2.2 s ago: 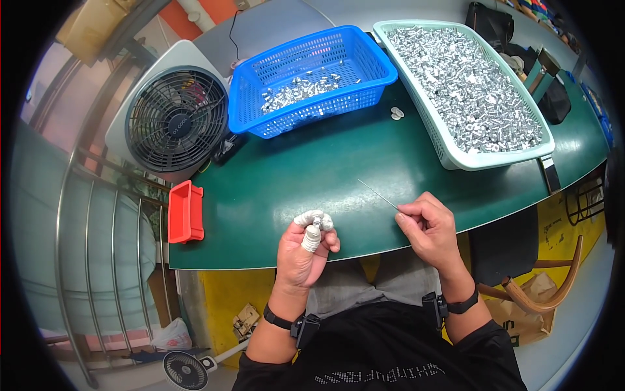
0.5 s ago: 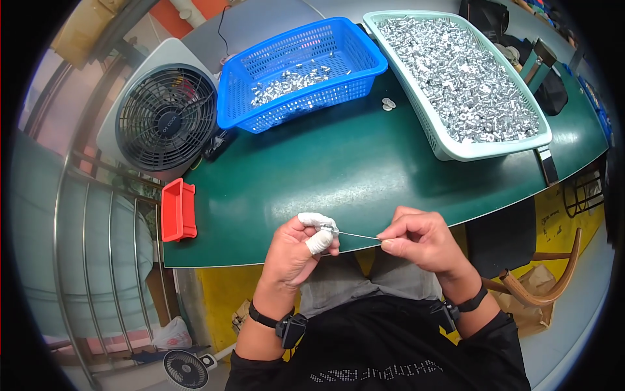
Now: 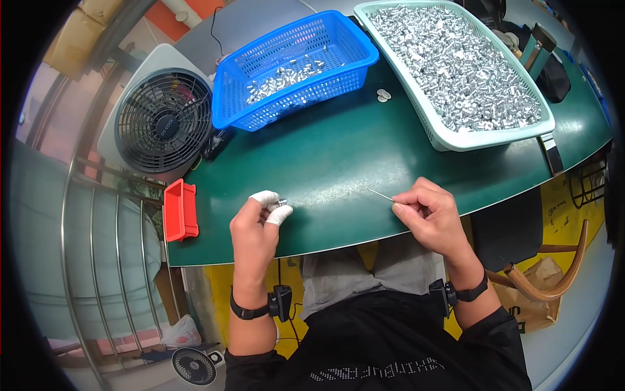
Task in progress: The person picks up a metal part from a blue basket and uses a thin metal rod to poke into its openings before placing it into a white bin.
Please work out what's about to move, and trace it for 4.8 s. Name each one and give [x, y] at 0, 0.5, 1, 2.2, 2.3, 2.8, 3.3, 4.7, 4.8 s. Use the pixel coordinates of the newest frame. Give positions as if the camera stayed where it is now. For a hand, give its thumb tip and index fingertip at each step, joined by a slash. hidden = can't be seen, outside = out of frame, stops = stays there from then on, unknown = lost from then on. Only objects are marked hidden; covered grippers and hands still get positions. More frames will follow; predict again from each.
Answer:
thin metal rod: [380, 195] [375, 195] [379, 197] [389, 189] [377, 184] [349, 218] [352, 216] [359, 226] [356, 223]
small silver metal part: hidden hidden hidden [357, 118] [315, 170] [317, 201] [324, 202] [340, 218] [338, 215]
left hand: [288, 213]/[282, 202] [283, 211]/[282, 201] [257, 125]/[253, 113] [350, 123]/[358, 108] [316, 174]/[322, 159] [309, 207]/[316, 195] [319, 212]/[318, 194] [340, 226]/[336, 206] [340, 226]/[339, 209]
right hand: [398, 210]/[396, 206] [398, 213]/[396, 209] [400, 208]/[397, 204] [407, 205]/[405, 198] [403, 211]/[400, 204] [373, 239]/[370, 233] [379, 237]/[376, 233] [383, 242]/[381, 238] [379, 234]/[378, 230]

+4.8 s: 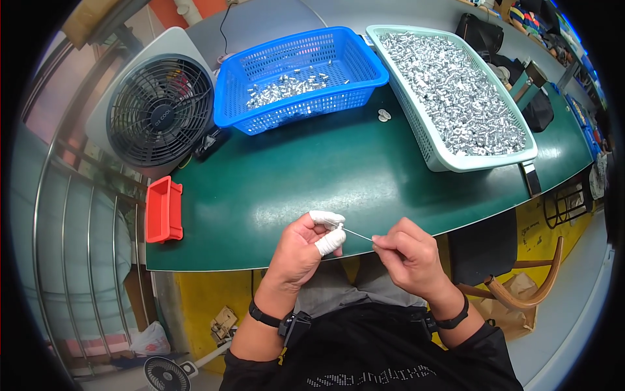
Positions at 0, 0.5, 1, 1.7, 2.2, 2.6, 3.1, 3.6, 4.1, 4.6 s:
thin metal rod: [357, 235] [358, 236] [358, 228] [360, 226] [352, 232] [354, 238] [361, 237] [347, 233] stops
small silver metal part: [339, 227] hidden hidden [315, 210] [320, 215] [324, 218] [329, 223] [334, 227] [303, 212] [312, 218]
left hand: [341, 238]/[339, 221] [342, 221]/[340, 223] [336, 217]/[336, 225] [305, 212]/[314, 207] [308, 213]/[323, 218] [332, 229]/[338, 231] [340, 220]/[343, 228] [333, 226]/[338, 218] [293, 213]/[303, 199] [299, 219]/[312, 210]
right hand: [379, 246]/[380, 242] [374, 258]/[373, 247] [383, 237]/[381, 234] [381, 249]/[378, 242] [373, 253]/[369, 246] [373, 254]/[370, 248] [376, 258]/[380, 251] [376, 251]/[374, 249] [370, 250]/[367, 245] [366, 255]/[365, 250]

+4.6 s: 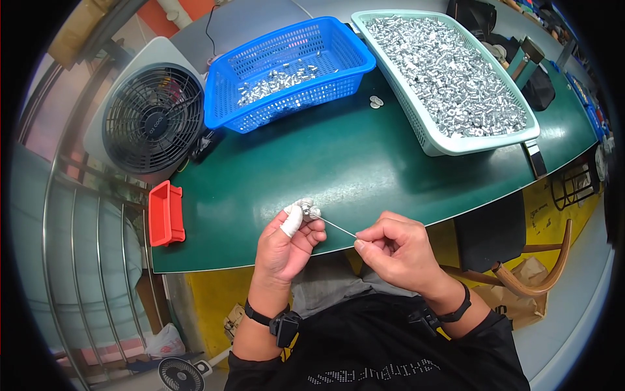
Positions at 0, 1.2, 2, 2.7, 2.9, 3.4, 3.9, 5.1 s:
thin metal rod: [337, 227] [340, 226] [361, 190] [370, 195] [372, 193] [365, 193] [374, 195] [331, 216]
small silver metal part: [307, 211] [310, 209] [279, 202] hidden hidden hidden hidden hidden
left hand: [294, 213]/[306, 203] [308, 213]/[311, 202] [282, 211]/[279, 201] [267, 142]/[266, 132] [252, 89]/[248, 85] [432, 103]/[433, 92] [424, 103]/[429, 94] [293, 206]/[301, 197]
right hand: [361, 246]/[360, 241] [362, 242]/[357, 239] [387, 208]/[387, 206] [395, 205]/[395, 200] [396, 205]/[396, 201] [385, 207]/[387, 201] [391, 206]/[391, 201] [357, 236]/[356, 231]

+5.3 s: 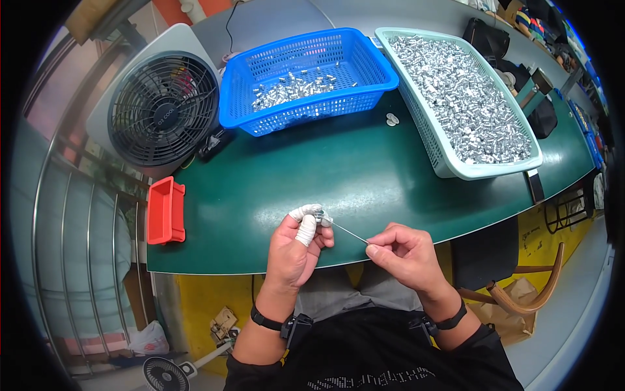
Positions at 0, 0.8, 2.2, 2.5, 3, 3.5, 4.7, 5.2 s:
thin metal rod: [349, 232] [352, 233] [353, 239] [352, 235] [354, 238] [354, 238] [360, 243] [374, 233]
small silver metal part: [319, 216] [322, 219] [343, 231] [316, 219] [322, 221] [324, 222] hidden [310, 215]
left hand: [310, 219]/[318, 209] [313, 223]/[322, 213] [336, 228]/[341, 221] [302, 220]/[308, 206] [310, 219]/[325, 218] [309, 218]/[331, 220] [346, 232]/[347, 235] [299, 217]/[310, 206]
right hand: [371, 251]/[370, 247] [377, 255]/[375, 252] [370, 256]/[368, 257] [375, 255]/[374, 249] [376, 259]/[375, 256] [375, 259]/[374, 254] [375, 263]/[375, 262] [390, 254]/[391, 249]

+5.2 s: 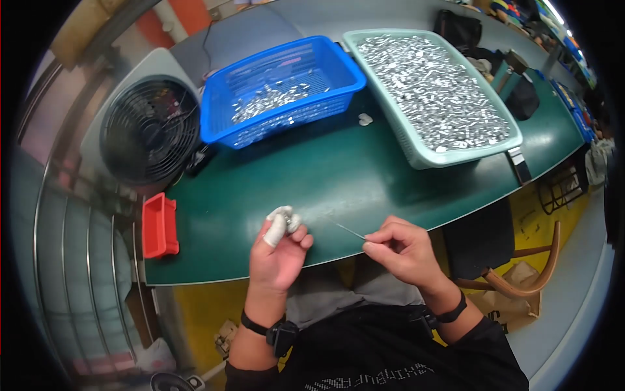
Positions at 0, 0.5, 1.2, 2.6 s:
thin metal rod: [350, 231] [327, 238] [333, 244] [342, 232]
small silver metal part: [287, 219] [292, 223] [307, 233] [284, 224]
left hand: [276, 221]/[286, 210] [283, 229]/[292, 215] [300, 240]/[305, 226] [283, 232]/[285, 219]
right hand: [368, 249]/[368, 244] [352, 256]/[351, 251] [357, 257]/[356, 258] [361, 247]/[357, 245]

